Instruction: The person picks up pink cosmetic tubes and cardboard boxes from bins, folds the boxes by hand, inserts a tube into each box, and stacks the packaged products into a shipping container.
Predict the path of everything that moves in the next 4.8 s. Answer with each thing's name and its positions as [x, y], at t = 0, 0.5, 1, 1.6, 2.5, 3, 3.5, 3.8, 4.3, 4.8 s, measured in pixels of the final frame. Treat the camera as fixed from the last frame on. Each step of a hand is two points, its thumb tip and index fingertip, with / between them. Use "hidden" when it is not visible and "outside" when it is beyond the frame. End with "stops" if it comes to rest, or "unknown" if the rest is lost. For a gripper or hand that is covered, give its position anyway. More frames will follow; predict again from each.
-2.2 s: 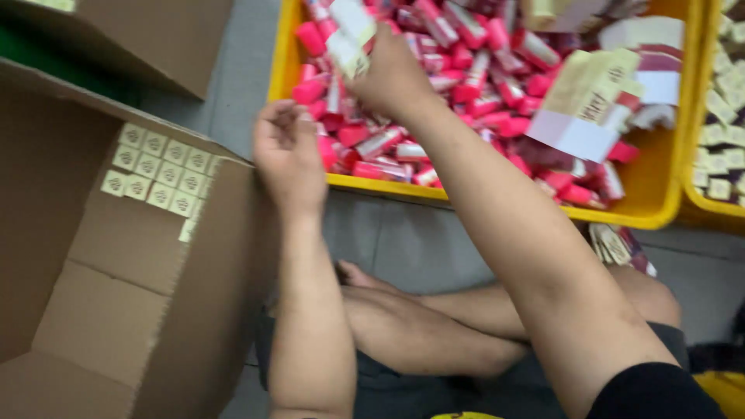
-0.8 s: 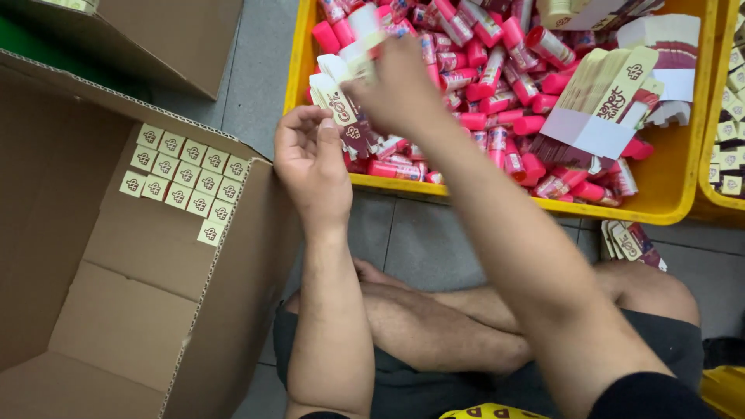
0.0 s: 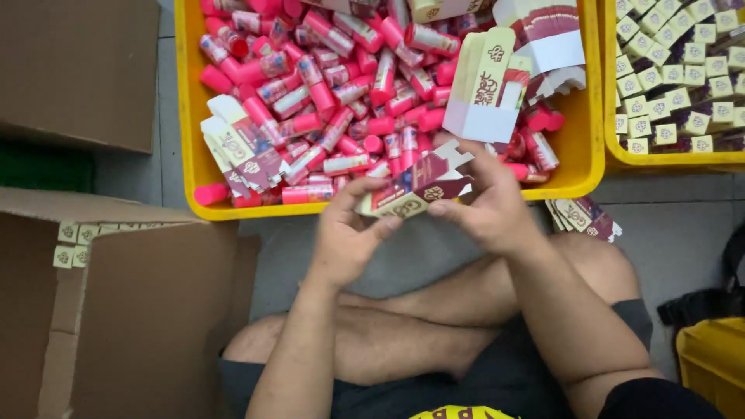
cream and maroon carton: [417, 186] [394, 200] [394, 203] [380, 200] [371, 188] [371, 202] [372, 197] [376, 199] [378, 182] [386, 143]
left hand: [403, 225]/[384, 184] [415, 231]/[396, 184] [414, 225]/[417, 207] [400, 223]/[409, 219] [405, 238]/[409, 214] [398, 237]/[409, 220] [388, 224]/[394, 212] [385, 224]/[399, 199] [405, 224]/[404, 187] [412, 203]/[393, 170]
right hand: [430, 210]/[440, 137] [415, 222]/[416, 196] [437, 205]/[416, 193] [414, 237]/[408, 218] [418, 221]/[420, 173] [412, 238]/[402, 189] [417, 243]/[403, 175] [419, 236]/[407, 168] [418, 232]/[406, 150] [408, 200]/[425, 149]

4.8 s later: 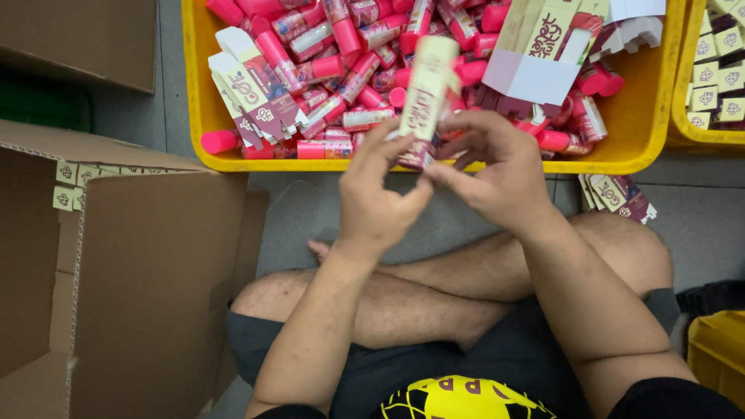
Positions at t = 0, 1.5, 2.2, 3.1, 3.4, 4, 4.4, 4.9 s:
cream and maroon carton: [425, 102] [435, 69] stops
cream and maroon carton: hidden [221, 66] [418, 160] [446, 153] [456, 179] [439, 165] stops
left hand: [430, 177]/[415, 139] [256, 104]/[189, 80] [416, 187]/[417, 115] [454, 188]/[437, 137] [447, 201]/[447, 130] [443, 215]/[436, 143] [455, 196]/[438, 141] [440, 190]/[426, 156]
right hand: [426, 174]/[449, 120] [430, 134]/[434, 114] [448, 160]/[424, 125] [471, 193]/[456, 112] [459, 192]/[463, 140] [448, 223]/[437, 116] [439, 195]/[439, 124] [447, 187]/[447, 158]

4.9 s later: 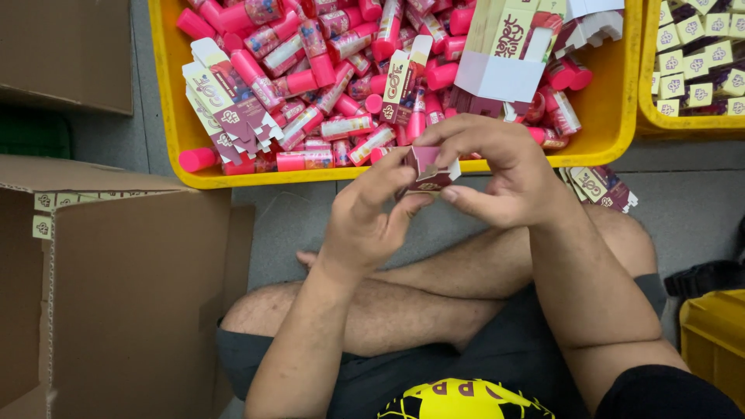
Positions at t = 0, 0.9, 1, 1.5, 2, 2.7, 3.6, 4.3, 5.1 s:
cream and maroon carton: [431, 170] [419, 172] [417, 173] [404, 166] [399, 157] [411, 152] [379, 98] stops
cream and maroon carton: hidden hidden hidden hidden hidden hidden hidden [216, 58] [433, 166]
left hand: [432, 199]/[418, 166] [418, 184]/[401, 174] [417, 184]/[397, 175] [417, 179]/[418, 167] [407, 199]/[408, 169] [402, 191]/[400, 175] [263, 111]/[214, 91] [244, 101]/[198, 68] [458, 217]/[431, 146]
right hand: [439, 197]/[438, 168] [436, 179]/[439, 170] [427, 181]/[438, 161] [432, 182]/[442, 143] [413, 198]/[401, 144] [418, 206]/[415, 143] [443, 137]/[445, 117] [448, 137]/[448, 129] [425, 206]/[435, 171]

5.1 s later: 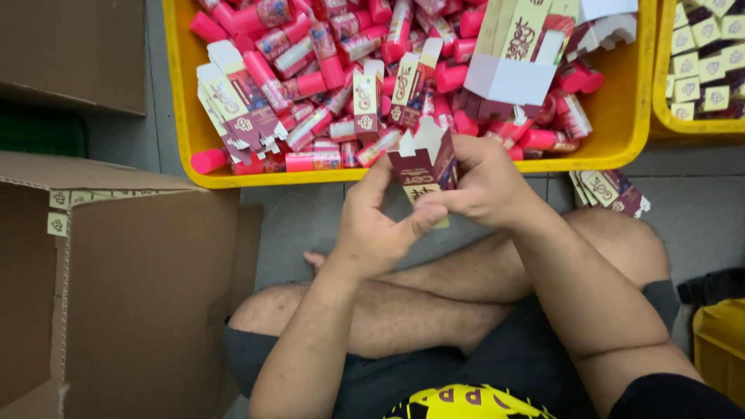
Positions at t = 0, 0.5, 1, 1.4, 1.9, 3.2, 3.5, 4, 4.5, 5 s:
cream and maroon carton: [424, 169] [404, 153] [426, 160] [426, 188] [432, 196] [396, 173] [395, 173] [406, 170] [419, 169] [401, 142]
left hand: [449, 219]/[421, 149] [413, 177]/[365, 125] [427, 195]/[410, 148] [442, 215]/[414, 164] [440, 208]/[438, 200] [404, 184]/[404, 184] [411, 186]/[422, 183] [421, 232]/[414, 187] [424, 222]/[423, 188] [419, 203]/[406, 166]
right hand: [417, 209]/[426, 174] [395, 187]/[416, 140] [420, 198]/[423, 102] [423, 211]/[420, 181] [456, 193]/[430, 179] [431, 196]/[423, 188] [430, 200]/[447, 162] [443, 227]/[434, 154] [445, 218]/[432, 154] [429, 195]/[429, 133]

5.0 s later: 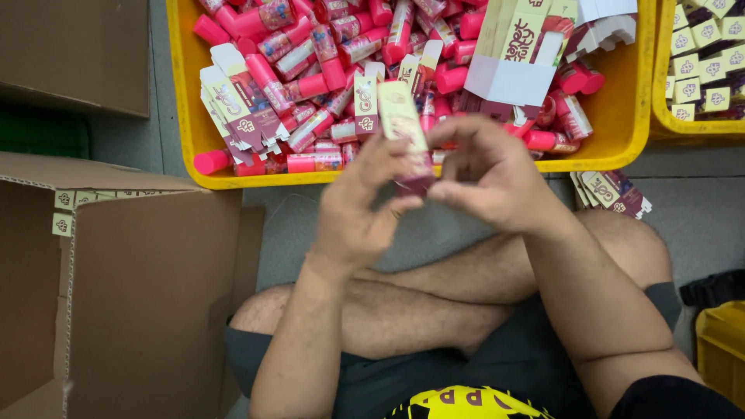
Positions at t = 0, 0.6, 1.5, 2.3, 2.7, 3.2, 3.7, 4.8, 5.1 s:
cream and maroon carton: [405, 137] [377, 64] stops
cream and maroon carton: hidden hidden [292, 110] [409, 168] [428, 145] [434, 178] [436, 182] [430, 187] [424, 182]
left hand: [423, 201]/[411, 164] [287, 112]/[234, 87] [284, 127]/[254, 102] [423, 206]/[409, 137] [443, 197]/[400, 130] [417, 214]/[426, 136] [415, 212]/[428, 148] [434, 190]/[439, 198] [420, 187]/[428, 199]
right hand: [434, 193]/[435, 132] [430, 147]/[432, 142] [418, 157]/[436, 117] [416, 203]/[424, 148] [411, 177]/[458, 131] [437, 210]/[433, 142] [446, 207]/[442, 181] [441, 188]/[446, 170] [442, 221]/[435, 195]

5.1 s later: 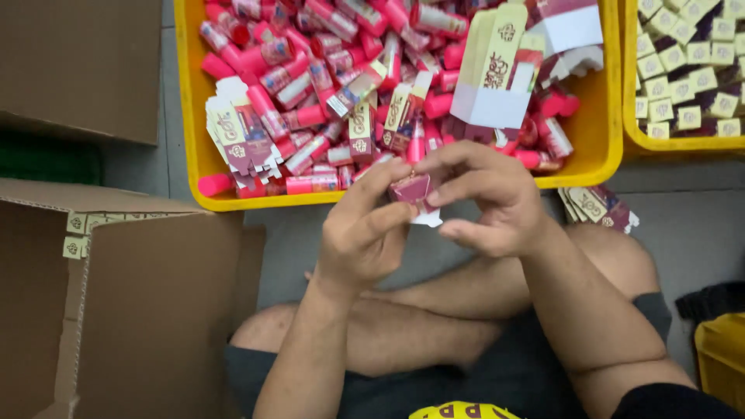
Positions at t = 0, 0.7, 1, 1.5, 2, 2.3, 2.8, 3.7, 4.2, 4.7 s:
cream and maroon carton: [414, 194] [396, 177] [396, 175] [420, 195] [374, 176] [433, 136] [466, 114] stops
cream and maroon carton: hidden hidden hidden hidden hidden hidden hidden [225, 102] [408, 201] [441, 173]
left hand: [412, 199]/[420, 210] [404, 192]/[420, 183] [404, 198]/[425, 186] [434, 228]/[429, 188] [357, 187]/[342, 148] [315, 147]/[277, 119] [259, 146]/[206, 133] [253, 155]/[185, 105] [411, 223]/[401, 164] [478, 229]/[431, 155]
right hand: [436, 231]/[428, 206] [424, 199]/[424, 195] [426, 202]/[432, 154] [451, 216]/[429, 146] [417, 192]/[418, 150] [455, 139]/[455, 124] [414, 165]/[411, 156] [414, 155]/[413, 151] [425, 186]/[409, 179] [421, 215]/[437, 171]

